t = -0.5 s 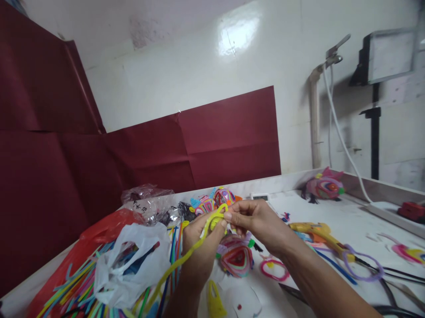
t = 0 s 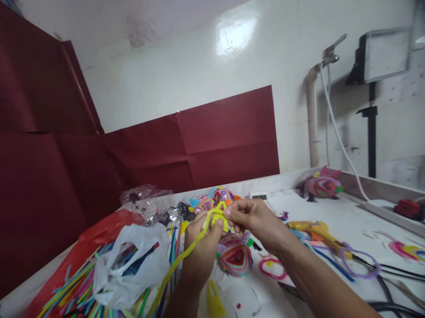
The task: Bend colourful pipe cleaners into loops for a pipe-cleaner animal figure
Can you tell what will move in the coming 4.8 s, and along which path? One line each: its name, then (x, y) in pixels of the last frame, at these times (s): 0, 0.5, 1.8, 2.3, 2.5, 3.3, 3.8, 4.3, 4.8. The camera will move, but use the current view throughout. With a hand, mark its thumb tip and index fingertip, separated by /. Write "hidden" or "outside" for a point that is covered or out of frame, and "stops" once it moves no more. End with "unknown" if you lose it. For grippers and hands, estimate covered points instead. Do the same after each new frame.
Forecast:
yellow pipe-cleaner loop piece: (216, 216) (217, 216) (215, 218) (217, 220) (218, 220) (221, 220) (222, 223) (222, 224) (223, 217)
left hand: (222, 220)/(227, 218) (221, 219)/(227, 222) (209, 209)/(209, 211) (210, 210)/(211, 212) (210, 210)/(209, 211) (212, 211)/(211, 214) (215, 211)/(223, 215) (218, 211)/(220, 218) (221, 216)/(219, 210)

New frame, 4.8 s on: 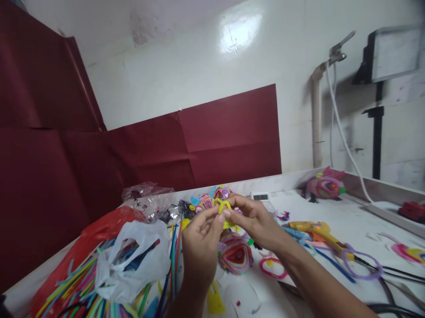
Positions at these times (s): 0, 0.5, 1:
right hand: (223, 210)/(223, 214) (223, 211)/(222, 218) (222, 212)/(221, 205)

